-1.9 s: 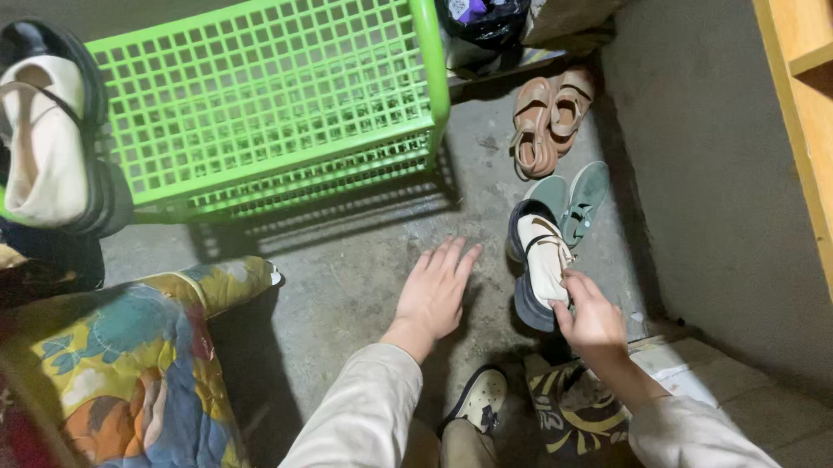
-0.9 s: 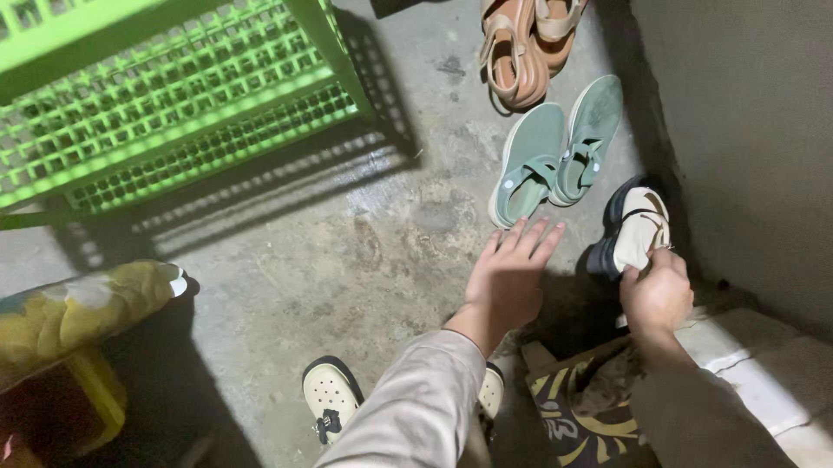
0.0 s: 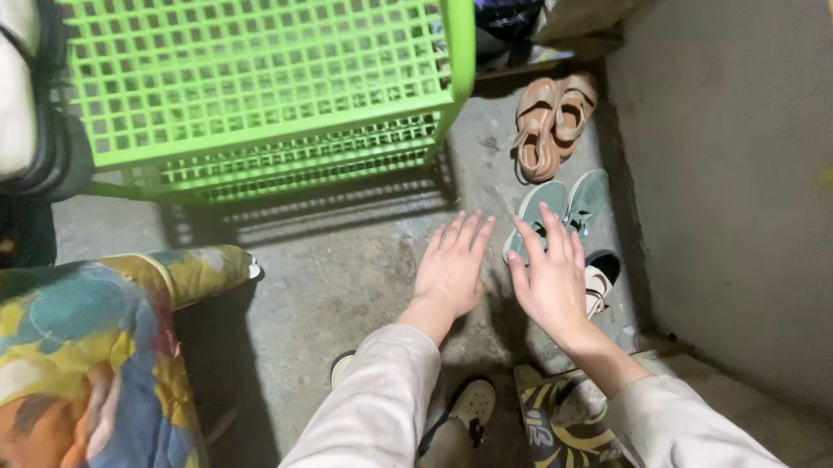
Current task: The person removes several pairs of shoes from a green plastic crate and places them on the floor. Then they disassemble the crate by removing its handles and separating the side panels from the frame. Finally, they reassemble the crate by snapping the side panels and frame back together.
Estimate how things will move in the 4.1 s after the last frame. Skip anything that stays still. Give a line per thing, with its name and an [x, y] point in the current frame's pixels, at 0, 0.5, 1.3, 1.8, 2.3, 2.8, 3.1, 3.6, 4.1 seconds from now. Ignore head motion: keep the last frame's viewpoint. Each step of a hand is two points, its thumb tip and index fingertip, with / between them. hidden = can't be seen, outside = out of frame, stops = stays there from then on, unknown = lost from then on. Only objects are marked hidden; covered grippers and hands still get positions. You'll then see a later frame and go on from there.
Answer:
cream Mary Jane shoe with black toe: [23, 97] [23, 97] [23, 97] outside [238, 257] [494, 331] [557, 306] [551, 289] [550, 290]
left hand: [473, 280]/[488, 215] [304, 252]/[293, 162] [76, 220]/[2, 149] [70, 224]/outside [247, 352]/[228, 305] [458, 349]/[473, 309] [511, 338]/[520, 299] [520, 331]/[528, 292] [530, 326]/[541, 283]
right hand: [512, 256]/[519, 218] [298, 245]/[276, 183] [19, 161]/outside [49, 185]/[1, 135] [303, 348]/[283, 331] [532, 390]/[521, 364] [563, 342]/[574, 323] [545, 325]/[554, 317] [546, 325]/[545, 309]

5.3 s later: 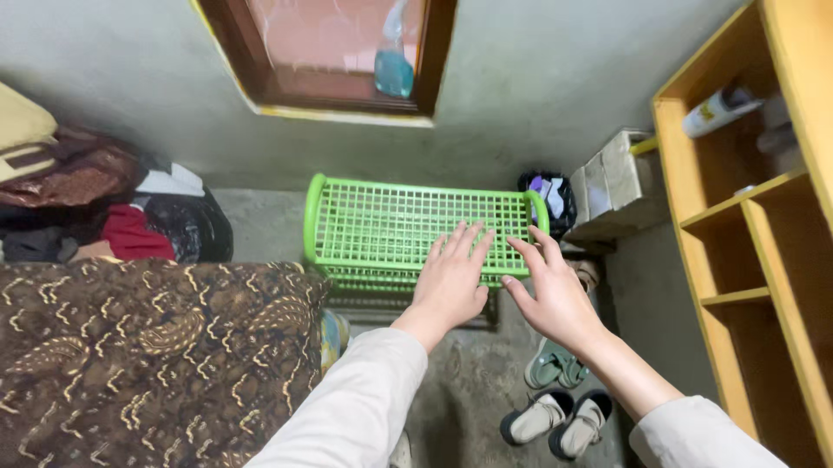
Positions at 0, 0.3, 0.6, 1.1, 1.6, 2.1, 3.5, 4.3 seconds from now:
curved green plastic handle: [540, 218] [540, 218] [540, 218] [540, 218] [540, 218] [540, 218] [544, 272] [553, 283]
left hand: [481, 288]/[488, 230] [508, 196]/[518, 92] [631, 150]/outside [598, 317]/[601, 222] [607, 321]/[590, 258] [561, 301]/[553, 251] [514, 277]/[510, 234] [497, 278]/[507, 236]
right hand: [506, 281]/[514, 239] [545, 176]/[561, 100] [779, 59]/outside [636, 264]/[655, 207] [657, 305]/[662, 265] [618, 311]/[619, 277] [530, 240]/[543, 228] [537, 242]/[537, 235]

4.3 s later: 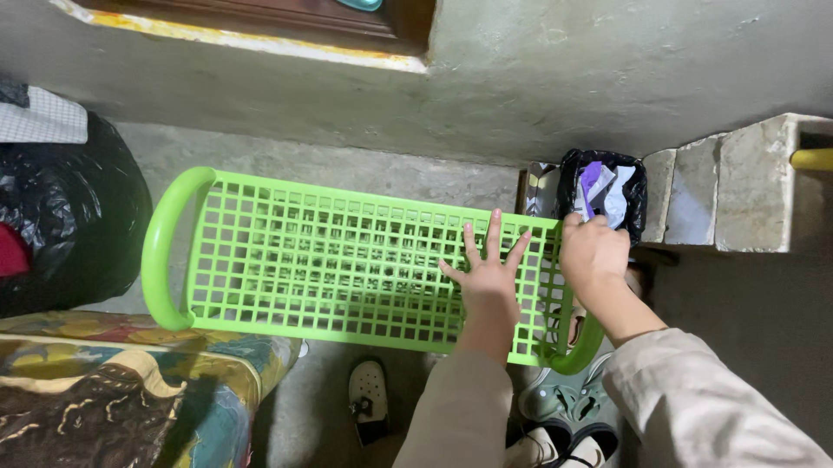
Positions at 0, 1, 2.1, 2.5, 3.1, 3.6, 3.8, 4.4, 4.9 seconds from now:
curved green plastic handle: [590, 312] [603, 309] [600, 293] [602, 285] [608, 278] [600, 275] [599, 275] [626, 280] [615, 293]
left hand: [497, 303]/[529, 229] [506, 299]/[538, 231] [504, 309]/[531, 230] [514, 304]/[524, 242] [532, 354]/[538, 288] [530, 352]/[535, 289] [530, 353]/[535, 290] [528, 351]/[532, 291] [509, 351]/[502, 313]
right hand: [580, 238]/[582, 223] [574, 226]/[594, 224] [572, 299]/[594, 288] [556, 349]/[580, 329] [552, 349]/[576, 337] [553, 345]/[571, 335] [552, 346]/[570, 336] [564, 355]/[576, 354] [553, 390]/[571, 381]

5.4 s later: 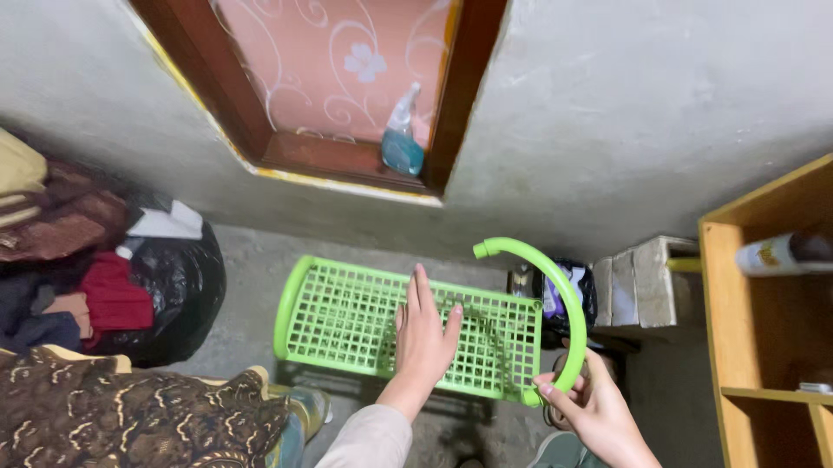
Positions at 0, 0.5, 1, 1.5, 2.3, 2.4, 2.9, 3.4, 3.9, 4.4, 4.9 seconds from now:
curved green plastic handle: [562, 289] outside hidden outside outside outside outside outside outside outside hidden
left hand: [457, 307]/[415, 265] [662, 329]/[648, 266] unknown
right hand: [548, 390]/[563, 350] outside unknown

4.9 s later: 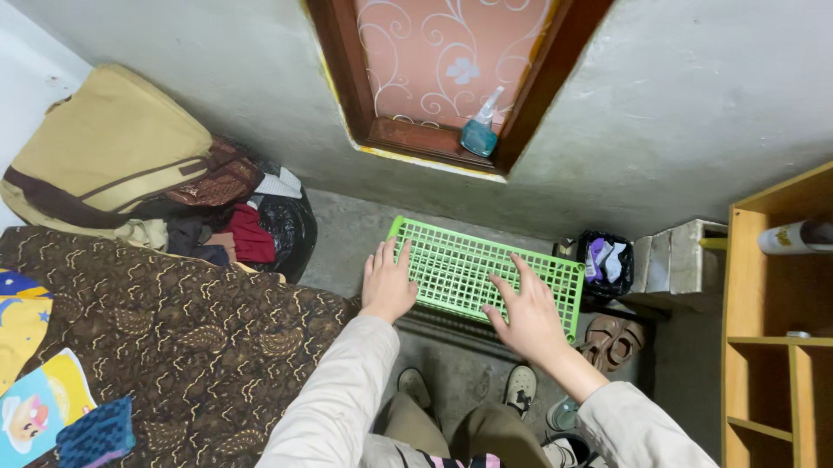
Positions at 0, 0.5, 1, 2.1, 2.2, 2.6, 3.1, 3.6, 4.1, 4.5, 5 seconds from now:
curved green plastic handle: [392, 237] [392, 237] [392, 237] [411, 251] [412, 250] [412, 252] [409, 245] [416, 244] [421, 244] [433, 253] [426, 267]
left hand: [413, 284]/[406, 240] [393, 251]/[381, 217] [398, 240]/[384, 230] [399, 260]/[402, 242] [399, 261]/[402, 243] [401, 260]/[405, 241] [401, 257]/[403, 238] [401, 257]/[403, 238] [402, 258]/[404, 238] [416, 266]/[417, 244] [420, 279]/[420, 248]
right hand: [487, 308]/[493, 274] [439, 267]/[434, 236] [409, 229]/[416, 223] [410, 220]/[429, 228] [411, 220]/[429, 228] [415, 224]/[423, 217] [411, 220]/[412, 209] [406, 216]/[414, 216] [409, 215]/[416, 218] [421, 224]/[428, 224] [420, 240]/[423, 231]

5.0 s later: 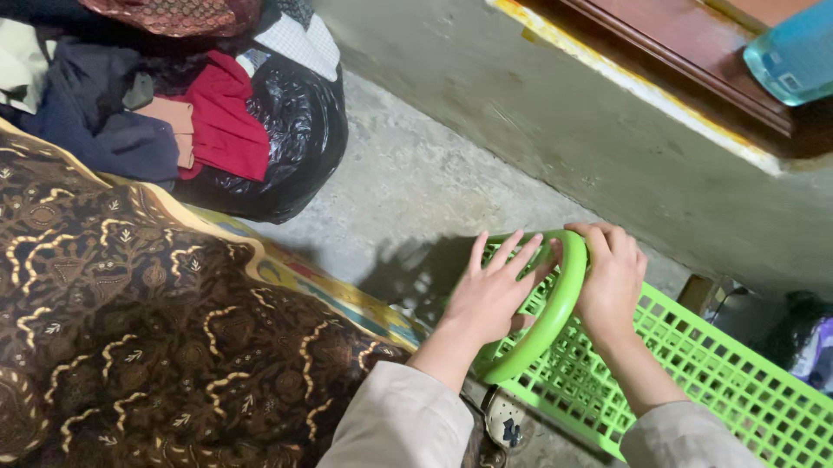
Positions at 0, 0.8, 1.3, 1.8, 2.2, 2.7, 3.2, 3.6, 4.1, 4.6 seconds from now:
curved green plastic handle: [556, 312] [545, 335] [531, 347] [529, 348] [519, 337] [540, 317] [539, 319] [564, 324] [580, 299] [809, 334]
left hand: [523, 321]/[550, 260] [511, 309]/[547, 250] [527, 313]/[515, 283] [515, 319]/[512, 284] [482, 282]/[516, 247] [498, 334]/[520, 307] [487, 354]/[527, 312] [502, 352]/[537, 308] [512, 302]/[570, 226] outside
right hand: [558, 246]/[571, 229] [578, 255]/[582, 266] [539, 295]/[554, 267] [549, 284]/[551, 271] [535, 276]/[566, 250] [496, 398]/[501, 358] [494, 400]/[486, 359] [501, 396]/[504, 342] [537, 396]/[543, 379] outside

